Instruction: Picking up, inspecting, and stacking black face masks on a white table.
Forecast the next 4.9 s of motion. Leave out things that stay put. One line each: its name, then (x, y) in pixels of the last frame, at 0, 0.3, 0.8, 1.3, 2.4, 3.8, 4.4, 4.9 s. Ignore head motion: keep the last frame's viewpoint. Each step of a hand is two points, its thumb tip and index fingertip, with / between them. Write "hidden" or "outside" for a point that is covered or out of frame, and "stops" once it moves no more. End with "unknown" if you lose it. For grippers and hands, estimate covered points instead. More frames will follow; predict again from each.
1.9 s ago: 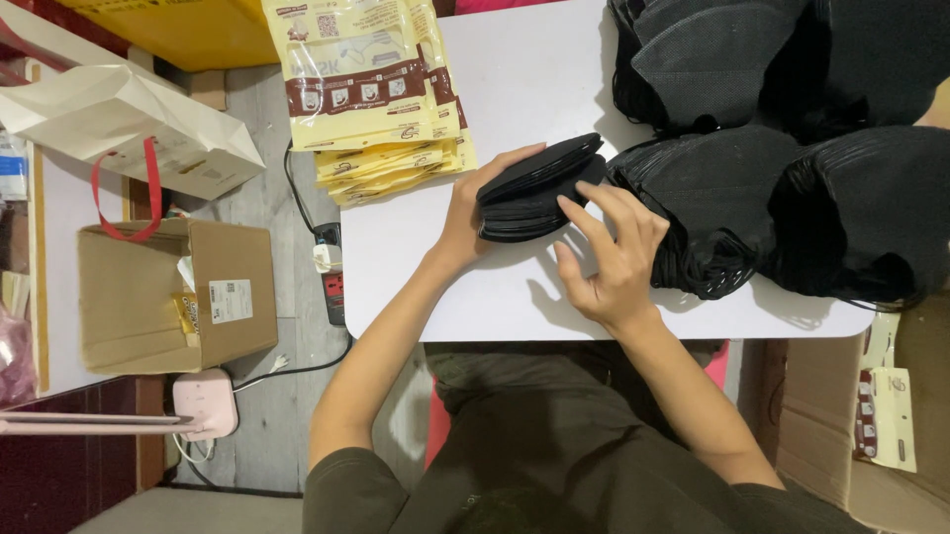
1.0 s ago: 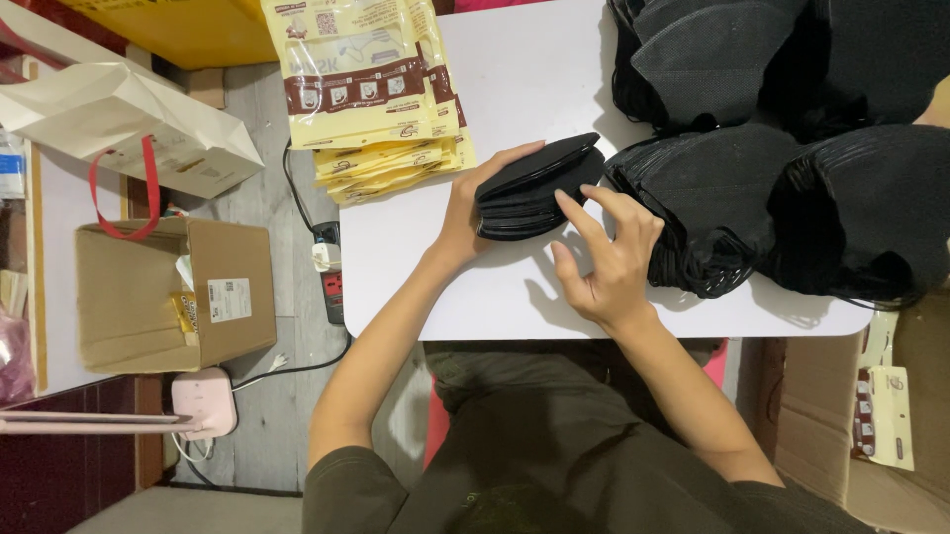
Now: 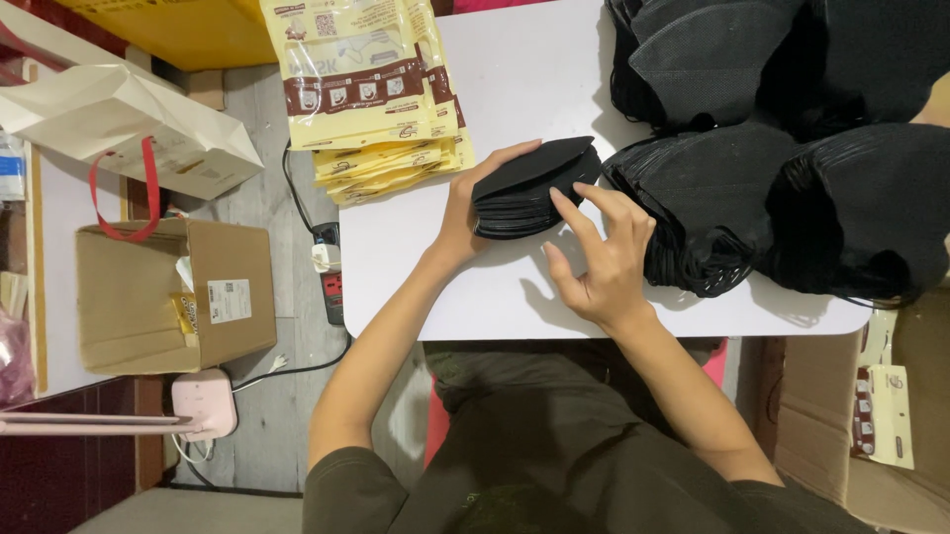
stack of black face masks: (533, 190) (531, 192) (525, 200) (529, 218) (525, 167) (525, 164) (523, 160) (535, 167)
single black face mask: (711, 179) (711, 179) (711, 179) (711, 179) (723, 187) (726, 248) (592, 265) (528, 252)
left hand: (546, 194)/(539, 141) (546, 196)/(539, 143) (541, 200)/(536, 150) (541, 208)/(547, 160) (532, 192)/(536, 172) (528, 189)/(532, 167) (529, 186)/(535, 169) (540, 205)/(535, 173)
right hand: (545, 244)/(551, 195) (534, 249)/(545, 198) (536, 245)/(542, 198) (566, 252)/(566, 195) (724, 207)/(732, 135) (784, 231)/(774, 233) (630, 240)/(629, 235) (557, 240)/(546, 232)

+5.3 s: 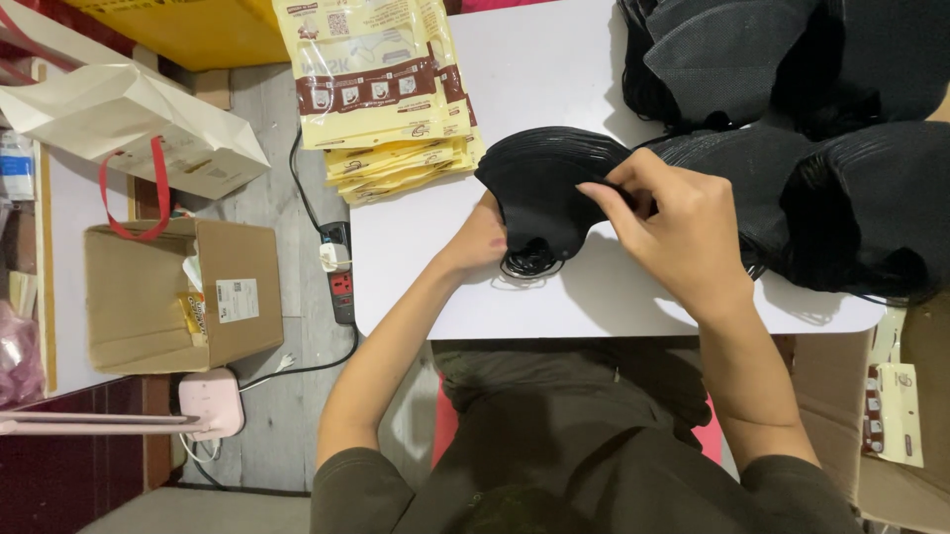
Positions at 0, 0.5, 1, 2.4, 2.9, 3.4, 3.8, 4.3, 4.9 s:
stack of black face masks: (552, 181) (548, 191) (537, 261) (558, 292) stops
left hand: (551, 235)/(548, 178) (498, 273)/(502, 219) (523, 336)/(531, 263) (569, 320)/(562, 269) (575, 310)/(566, 278) (571, 311)/(566, 276) (570, 308)/(561, 276) (570, 307)/(561, 275) (573, 304)/(559, 285)
right hand: (593, 185)/(613, 184) (590, 180)/(616, 184) (573, 238)/(601, 195) (542, 322)/(560, 239) (564, 323)/(559, 260) (565, 321)/(559, 261) (563, 316)/(559, 266) stops

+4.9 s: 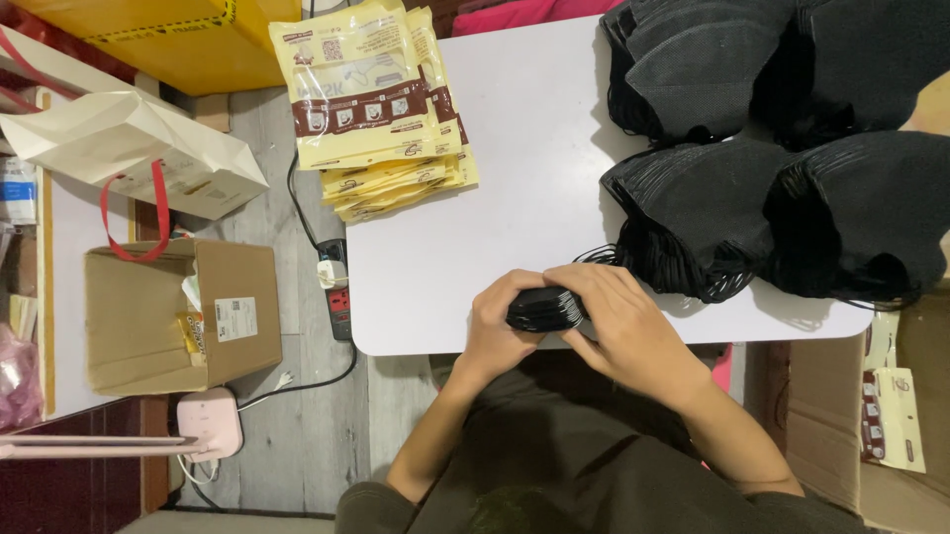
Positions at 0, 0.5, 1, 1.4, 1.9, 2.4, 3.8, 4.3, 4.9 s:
stack of black face masks: (546, 309) (546, 300) (548, 319) (577, 328) (568, 319) (554, 328) (564, 312) (563, 334) (573, 297)
left hand: (562, 313)/(547, 294) (567, 317)/(555, 281) (568, 327)/(561, 303) (556, 350)/(548, 294) (565, 338)/(555, 318) (548, 352)/(546, 330) (523, 346)/(560, 344) (551, 381)/(584, 322) (551, 327)/(557, 320)
right hand: (556, 325)/(549, 278) (552, 321)/(552, 257) (563, 337)/(558, 303) (592, 329)/(620, 310) (588, 324)/(617, 314) (575, 343)/(581, 313) (589, 318)/(594, 281) (576, 344)/(572, 312) (591, 305)/(594, 268)

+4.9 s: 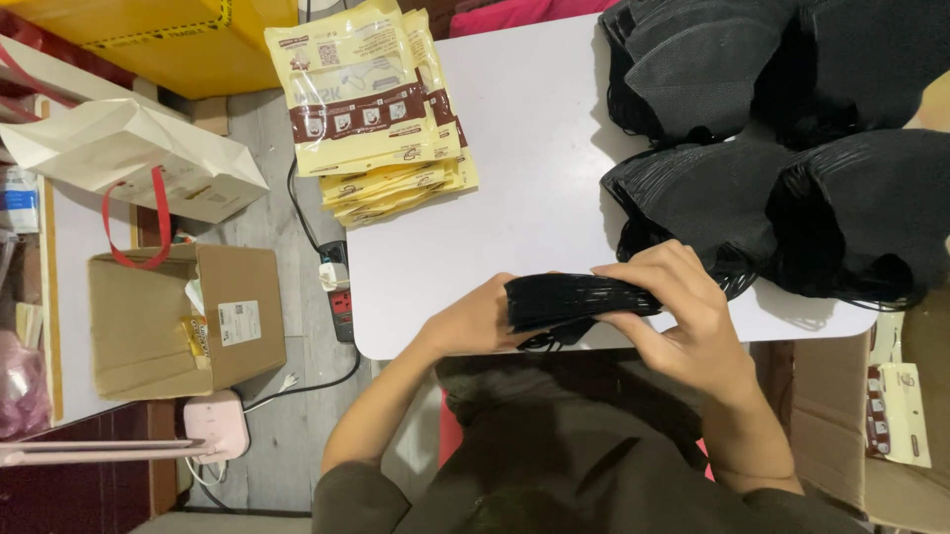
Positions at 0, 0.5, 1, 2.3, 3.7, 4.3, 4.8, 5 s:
stack of black face masks: (577, 300) (574, 279) (556, 269) (532, 200) (536, 205) stops
left hand: (556, 329)/(562, 322) (573, 301)/(598, 271) (555, 281)/(571, 256) (529, 213)/(513, 237) (524, 224)/(496, 232) (524, 224)/(506, 230) stops
right hand: (595, 308)/(598, 271) (593, 288)/(602, 251) (578, 270)/(584, 237) (551, 250)/(571, 216) (566, 238)/(560, 237) (561, 241)/(570, 218) stops

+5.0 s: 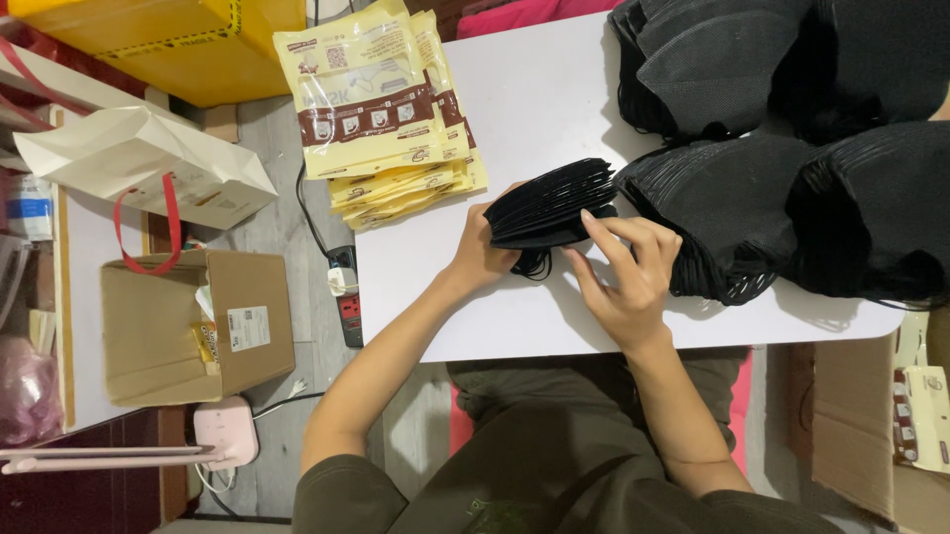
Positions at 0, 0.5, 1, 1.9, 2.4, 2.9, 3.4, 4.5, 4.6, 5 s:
left hand: (538, 224)/(517, 229) (538, 223)/(523, 227) (538, 220)/(529, 222) (534, 218)/(536, 216) (534, 215)/(543, 213) (540, 222)/(523, 227) (544, 219)/(536, 216) (545, 215)/(553, 205) stops
right hand: (570, 243)/(584, 215) (575, 241)/(585, 217) (577, 242)/(580, 226) (577, 240)/(576, 249) (583, 238)/(593, 214) (581, 237)/(581, 220) (574, 243)/(598, 212) (575, 243)/(588, 211) (576, 244)/(587, 207) (576, 244)/(580, 223)

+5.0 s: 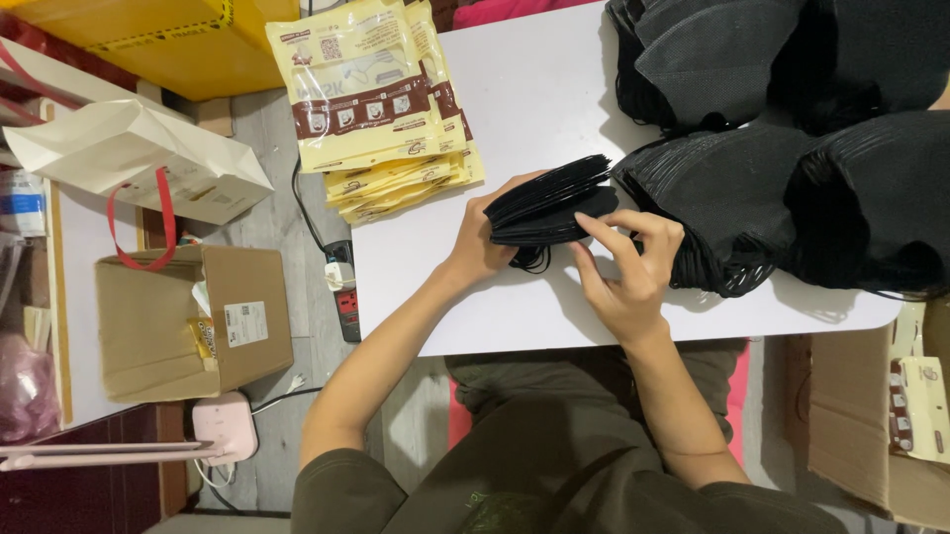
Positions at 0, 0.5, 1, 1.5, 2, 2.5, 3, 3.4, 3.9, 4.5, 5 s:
left hand: (539, 211)/(552, 196) (544, 217)/(560, 182) (524, 233)/(562, 172) (545, 224)/(559, 175) (548, 221)/(560, 174) (555, 220)/(562, 175) stops

